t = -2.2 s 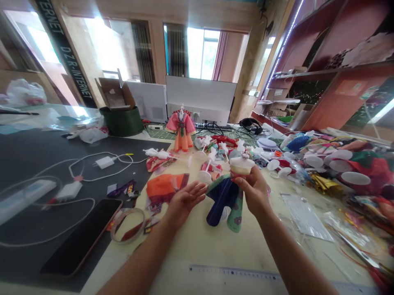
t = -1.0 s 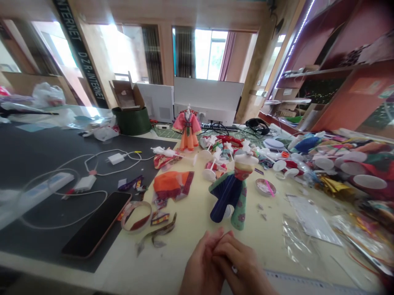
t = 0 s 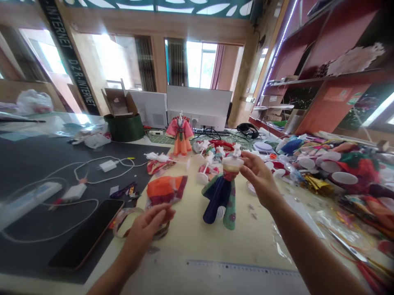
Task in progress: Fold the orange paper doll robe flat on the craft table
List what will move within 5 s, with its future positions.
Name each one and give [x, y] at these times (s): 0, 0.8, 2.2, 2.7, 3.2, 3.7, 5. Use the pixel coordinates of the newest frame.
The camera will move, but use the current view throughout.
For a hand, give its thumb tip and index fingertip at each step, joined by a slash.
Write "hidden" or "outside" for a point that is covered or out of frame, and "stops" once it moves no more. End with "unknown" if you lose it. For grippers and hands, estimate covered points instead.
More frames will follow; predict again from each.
mini mannequin in blue and green dress: [224, 190] [231, 180] [233, 176] stops
orange paper doll robe: [166, 189] [166, 189] [170, 182] [172, 170] [187, 173] [251, 230] [280, 285]
left hand: [169, 209]/[171, 206] [164, 212]/[166, 209] [156, 159]/[156, 162] [169, 135]/[170, 137] [197, 129]/[200, 131] [210, 192]/[213, 182] [162, 195]/[165, 198]
right hand: [240, 166]/[240, 154] [235, 161]/[239, 151] [228, 217]/[227, 204] [227, 219]/[224, 209] [213, 222]/[214, 201] [243, 219]/[236, 213] [292, 272]/[289, 272]

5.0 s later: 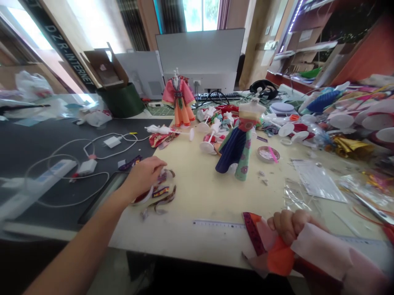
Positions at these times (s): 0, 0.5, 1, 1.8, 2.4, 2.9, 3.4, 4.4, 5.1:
orange paper doll robe: [289, 250] [287, 250] [285, 250] [245, 229] [219, 213] [219, 187] [214, 222] [220, 221] [220, 220]
patterned fabric scraps: [161, 195] [164, 197] [162, 181] stops
large tape roll: [142, 197] [134, 189] [141, 195] [138, 191] stops
left hand: [163, 166]/[167, 168] [166, 202]/[165, 195] [155, 169]/[151, 166] [226, 230]/[225, 213] [196, 183]/[194, 193] [189, 186]/[197, 182] [198, 228]/[207, 226] [195, 283]/[204, 238] [194, 214]/[190, 213]

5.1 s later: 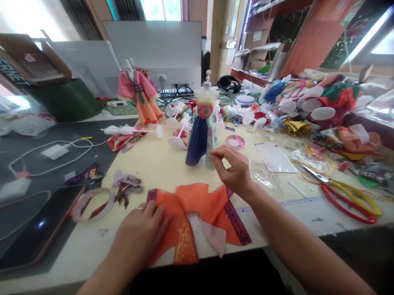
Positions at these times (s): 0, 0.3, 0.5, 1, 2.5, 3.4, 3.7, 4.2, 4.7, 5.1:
left hand: [165, 215]/[161, 215] [181, 206]/[182, 206] [188, 201]/[194, 199] [208, 244]/[227, 234] [176, 184]/[178, 186] [175, 180]/[177, 183] [175, 181]/[177, 183] [177, 178]/[179, 173] [178, 181]/[181, 176] [178, 181]/[181, 181]
right hand: [214, 157]/[210, 157] [225, 176]/[221, 175] [239, 224]/[231, 222] [243, 232]/[233, 232] [241, 238]/[230, 238] [240, 238]/[229, 235] [241, 236]/[230, 235] [233, 219]/[225, 216] [183, 180]/[180, 185] [183, 181]/[184, 187]

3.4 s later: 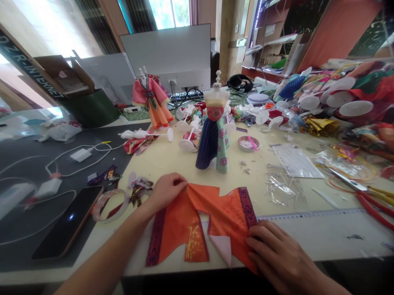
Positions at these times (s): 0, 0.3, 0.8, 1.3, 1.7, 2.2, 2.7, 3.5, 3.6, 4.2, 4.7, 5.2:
orange paper doll robe: [203, 220] [204, 218] [203, 219] [199, 223] [198, 223] [198, 223] [198, 223] [196, 222] [196, 221] [198, 221] [198, 217] [195, 220]
left hand: [185, 183]/[187, 186] [186, 184]/[187, 186] [187, 182]/[189, 176] [188, 185]/[191, 180] [189, 184]/[191, 184] [185, 180]/[188, 182] [187, 184]/[191, 183] [184, 180]/[186, 183] [185, 181]/[188, 184] [186, 185]/[190, 184] [181, 183]/[185, 181] [168, 174]/[173, 173]
right hand: [257, 250]/[244, 246] [257, 249]/[244, 246] [248, 229]/[238, 225] [193, 184]/[191, 189] [193, 185]/[195, 191] [193, 183]/[195, 190] [193, 185]/[190, 190] [192, 183]/[190, 184] [191, 183]/[189, 185] [193, 182]/[193, 188] [249, 131]/[251, 134] [244, 142]/[248, 146]

